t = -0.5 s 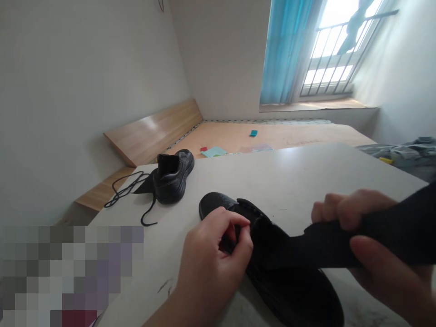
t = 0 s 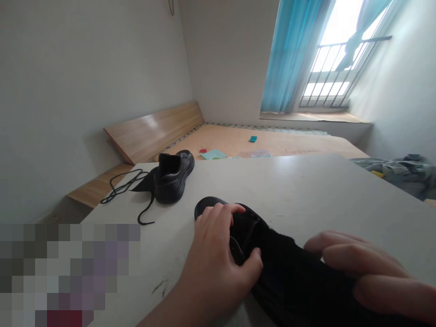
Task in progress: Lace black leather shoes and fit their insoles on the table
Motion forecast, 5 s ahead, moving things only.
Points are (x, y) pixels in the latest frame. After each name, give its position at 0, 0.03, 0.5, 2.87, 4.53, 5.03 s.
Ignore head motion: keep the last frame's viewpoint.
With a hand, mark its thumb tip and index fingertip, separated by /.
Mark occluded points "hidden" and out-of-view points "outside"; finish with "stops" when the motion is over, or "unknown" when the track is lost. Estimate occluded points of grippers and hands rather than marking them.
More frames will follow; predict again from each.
black leather shoe: (262, 259) (262, 259) (261, 262) (273, 272) (260, 263) (266, 261)
left hand: (247, 243)/(244, 219) (246, 243)/(243, 219) (230, 213)/(222, 223) (241, 227)/(235, 249) (244, 229)/(242, 238) (245, 231)/(244, 242)

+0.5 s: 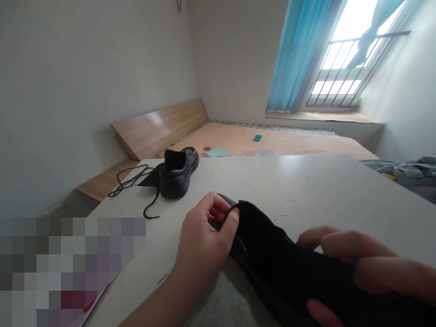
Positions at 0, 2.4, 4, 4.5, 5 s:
black leather shoe: (266, 259) (278, 269) (265, 260) (271, 259) (273, 259)
left hand: (236, 210)/(227, 219) (246, 224)/(240, 245) (250, 226)/(246, 235) (250, 228)/(248, 239) (249, 227)/(246, 237)

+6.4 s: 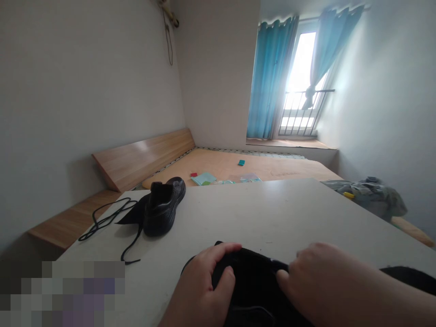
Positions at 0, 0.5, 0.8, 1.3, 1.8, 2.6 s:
black leather shoe: (252, 289) (248, 289) (244, 294) (250, 300) (263, 295) (260, 294)
black insole: hidden hidden hidden hidden (289, 295) (279, 296)

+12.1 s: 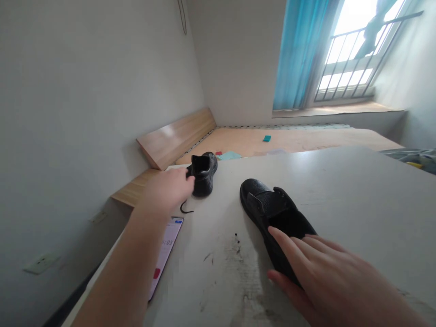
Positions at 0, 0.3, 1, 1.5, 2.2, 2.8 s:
black leather shoe: (276, 223) (282, 228) (287, 227) (289, 236) stops
black shoelace: hidden hidden (188, 136) (341, 159) (303, 193) (274, 182)
right hand: (280, 258)/(271, 233) (293, 264)/(271, 252) (285, 271)/(276, 253) (385, 103)/(338, 123) (349, 141)/(331, 151) (314, 166)/(315, 176)

